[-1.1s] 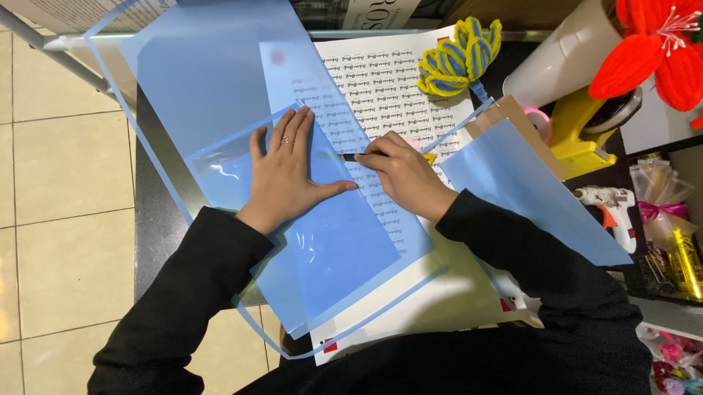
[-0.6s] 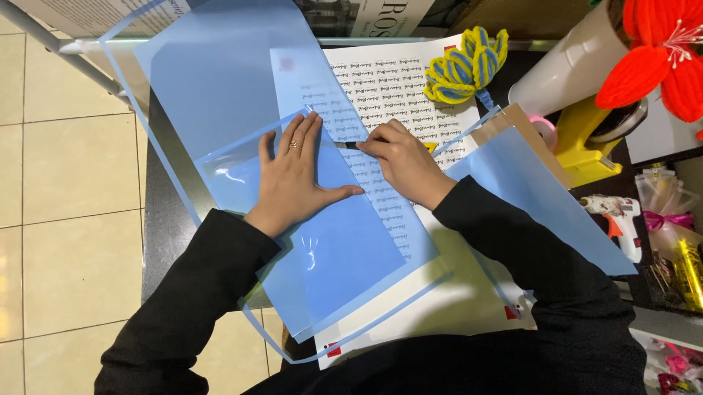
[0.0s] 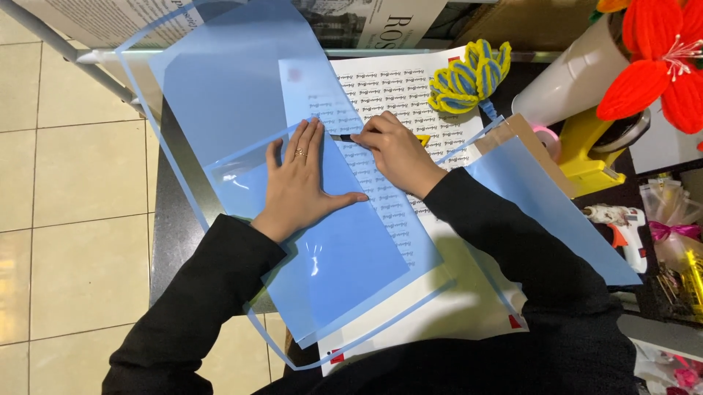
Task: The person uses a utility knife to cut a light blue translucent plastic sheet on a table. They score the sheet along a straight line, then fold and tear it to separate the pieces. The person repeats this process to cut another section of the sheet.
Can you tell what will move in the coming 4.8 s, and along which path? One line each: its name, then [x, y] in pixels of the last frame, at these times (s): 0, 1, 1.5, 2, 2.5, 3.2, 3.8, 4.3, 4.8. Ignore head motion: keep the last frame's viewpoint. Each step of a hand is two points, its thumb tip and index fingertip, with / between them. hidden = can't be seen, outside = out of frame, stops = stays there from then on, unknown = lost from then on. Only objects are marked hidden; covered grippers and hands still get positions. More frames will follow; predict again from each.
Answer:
black and yellow utility knife: [377, 139] [371, 104] [375, 117] stops
light blue translucent plastic piece: [311, 230] [311, 230] [311, 230] [312, 232] [307, 233] [302, 231] [299, 225] [313, 220] [489, 223]
left hand: [369, 198]/[321, 128] [369, 196]/[320, 129] [326, 165]/[296, 117] [331, 181]/[317, 143] [308, 132]/[309, 128] [285, 118]/[288, 120] [258, 101]/[266, 113] [267, 115]/[271, 119] [294, 140]/[279, 107]
right hand: [372, 142]/[356, 143] [372, 108]/[366, 100] [368, 186]/[363, 159] [349, 187]/[345, 174] [332, 172]/[330, 136] [355, 197]/[354, 192] [408, 264]/[406, 263] [352, 217]/[362, 148] [535, 208]/[540, 187]

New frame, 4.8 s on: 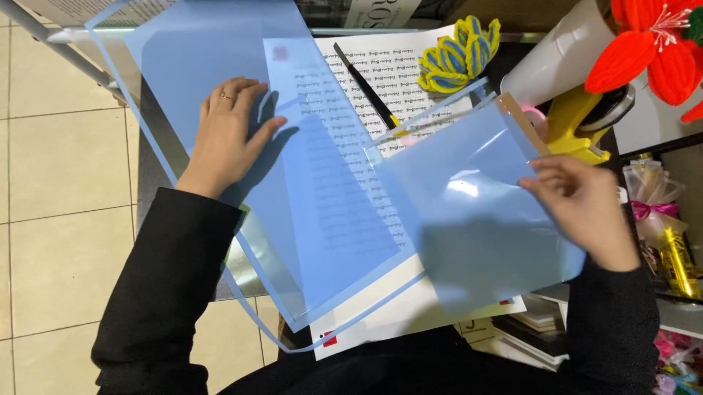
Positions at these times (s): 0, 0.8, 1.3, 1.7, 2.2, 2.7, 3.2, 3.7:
light blue translucent plastic piece: [302, 211] [302, 211] [302, 211] [297, 213] [289, 215] [268, 208] [263, 196] [295, 203]
left hand: [281, 120]/[264, 87] [306, 160]/[280, 99] [304, 159]/[275, 103] [294, 128]/[276, 85] [278, 106]/[281, 114] [242, 84]/[248, 94] [226, 76]/[234, 89] [245, 101]/[247, 92]
right hand: [523, 186]/[528, 166] [446, 205]/[440, 187] [293, 136]/[291, 80] [287, 118]/[286, 104] [300, 129]/[304, 128] [347, 200]/[350, 191] [384, 233]/[382, 224] [412, 216]/[409, 208]

